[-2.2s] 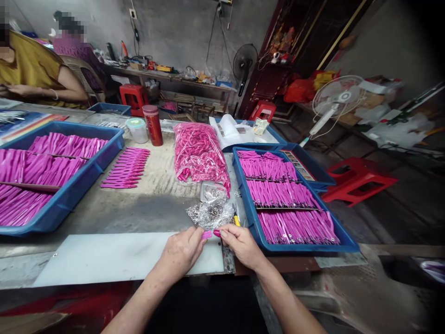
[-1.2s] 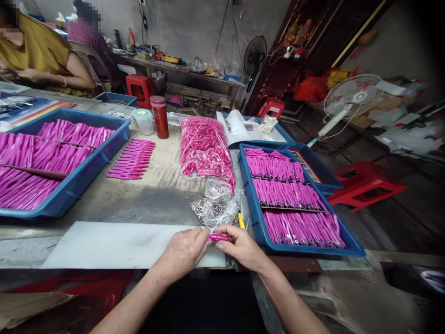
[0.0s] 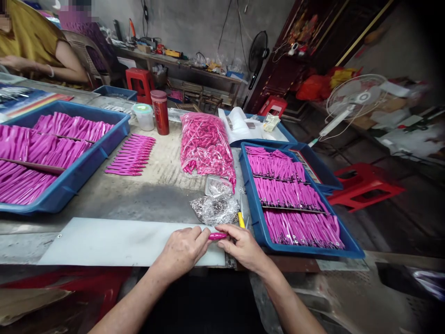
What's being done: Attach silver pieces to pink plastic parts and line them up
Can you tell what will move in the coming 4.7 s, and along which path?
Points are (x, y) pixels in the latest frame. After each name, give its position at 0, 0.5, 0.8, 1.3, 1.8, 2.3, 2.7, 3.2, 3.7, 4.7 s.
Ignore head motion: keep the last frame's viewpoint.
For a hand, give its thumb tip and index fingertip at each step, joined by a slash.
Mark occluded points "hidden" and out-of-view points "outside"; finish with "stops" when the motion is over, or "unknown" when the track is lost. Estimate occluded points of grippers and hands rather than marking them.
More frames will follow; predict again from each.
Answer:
short glossy dark pink clip piece: (219, 236) (212, 229) (212, 229) (213, 230) (212, 230) (212, 229) (211, 230) (209, 231) (208, 231) (212, 229)
left hand: (209, 241)/(206, 239) (204, 232)/(201, 233) stops
right hand: (218, 241)/(214, 230) (225, 210)/(220, 210) (220, 207)/(219, 211) (218, 208)/(217, 209) (220, 207)/(218, 212) (220, 208)/(219, 213) (215, 222)/(217, 231) (213, 228)/(213, 237) (212, 225)/(216, 230) (219, 209)/(218, 210)

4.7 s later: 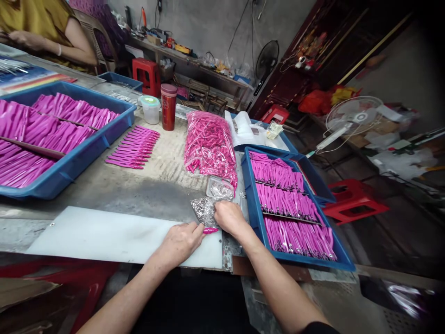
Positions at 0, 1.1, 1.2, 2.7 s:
right hand: (219, 211)/(217, 212) (221, 211)/(218, 212) (221, 210)/(218, 212) (213, 229)/(210, 235)

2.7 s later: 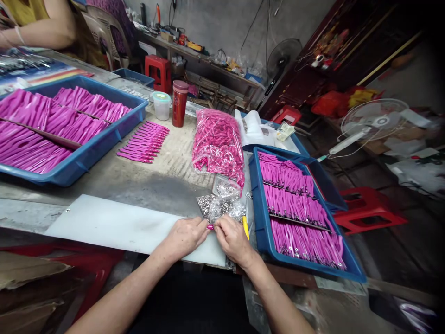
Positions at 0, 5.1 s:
left hand: (208, 229)/(203, 231) (127, 132)/(124, 124)
right hand: (218, 226)/(214, 232) (212, 229)/(204, 230)

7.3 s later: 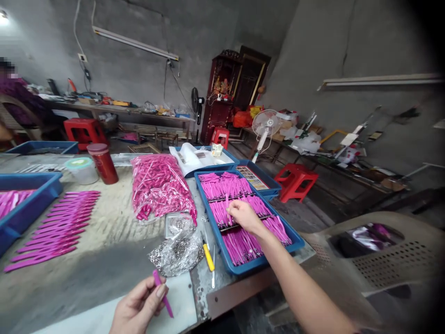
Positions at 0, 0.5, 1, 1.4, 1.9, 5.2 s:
pink clip arm with metal spring: (227, 204) (183, 290) (176, 282) (174, 280) (174, 283) hidden
right hand: (228, 210)/(230, 215) (179, 284)/(182, 292) (175, 290)/(177, 297) (174, 286)/(172, 295) (174, 289)/(172, 300) unknown

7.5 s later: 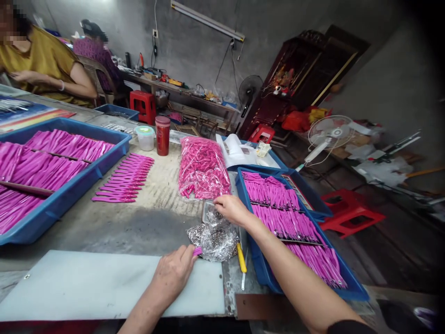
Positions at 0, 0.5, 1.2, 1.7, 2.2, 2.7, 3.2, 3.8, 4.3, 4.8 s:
long pink plastic clip arm: (197, 250) (197, 252) (197, 253) (196, 254) (201, 262) (201, 266) (201, 270) (201, 270) (200, 274) (202, 277)
short glossy dark pink clip piece: hidden hidden (190, 202) (208, 235) (215, 254) (215, 261) (216, 266) (216, 267) (216, 270) (217, 274)
left hand: (194, 255)/(193, 256) (194, 256)/(194, 257) (193, 255)/(194, 256) (193, 259)/(194, 256) (198, 269)/(197, 265) (198, 272)/(198, 265) (197, 276)/(198, 271) (199, 277)/(200, 280) (200, 279)/(200, 284) (200, 282)/(197, 290)
right hand: (217, 206)/(213, 208) (189, 194)/(189, 195) (197, 204)/(196, 203) (209, 237)/(205, 238) (216, 257)/(211, 256) (216, 263)/(211, 263) (215, 269)/(212, 269) (215, 271)/(212, 271) (215, 274)/(212, 271) (218, 277)/(212, 277)

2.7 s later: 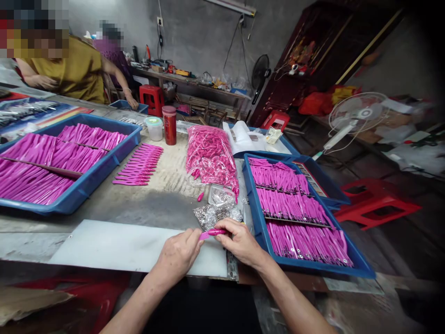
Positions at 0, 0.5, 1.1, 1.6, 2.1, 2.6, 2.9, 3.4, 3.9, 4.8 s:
long pink plastic clip arm: (204, 236) (204, 239) (204, 240) (204, 243) (205, 245) (208, 248) (208, 250) (209, 249) (209, 246) (209, 245)
short glossy dark pink clip piece: (217, 232) (217, 236) (217, 237) (217, 240) (218, 242) (216, 248) (215, 249) (216, 247) (217, 246) (216, 244)
left hand: (201, 240)/(202, 235) (201, 243)/(202, 241) (202, 244)/(204, 248) (203, 246)/(204, 251) (203, 248)/(201, 255) (207, 254)/(205, 257) (207, 255)/(206, 255) (207, 253)/(205, 255) (208, 251)/(206, 253) (208, 248)/(205, 249)
right hand: (218, 234)/(213, 234) (216, 238)/(214, 239) (216, 240)/(214, 240) (217, 243)/(214, 241) (219, 244)/(214, 244) (215, 250)/(210, 251) (214, 252)/(208, 252) (215, 251)/(209, 249) (215, 249)/(210, 246) (214, 247)/(209, 243)

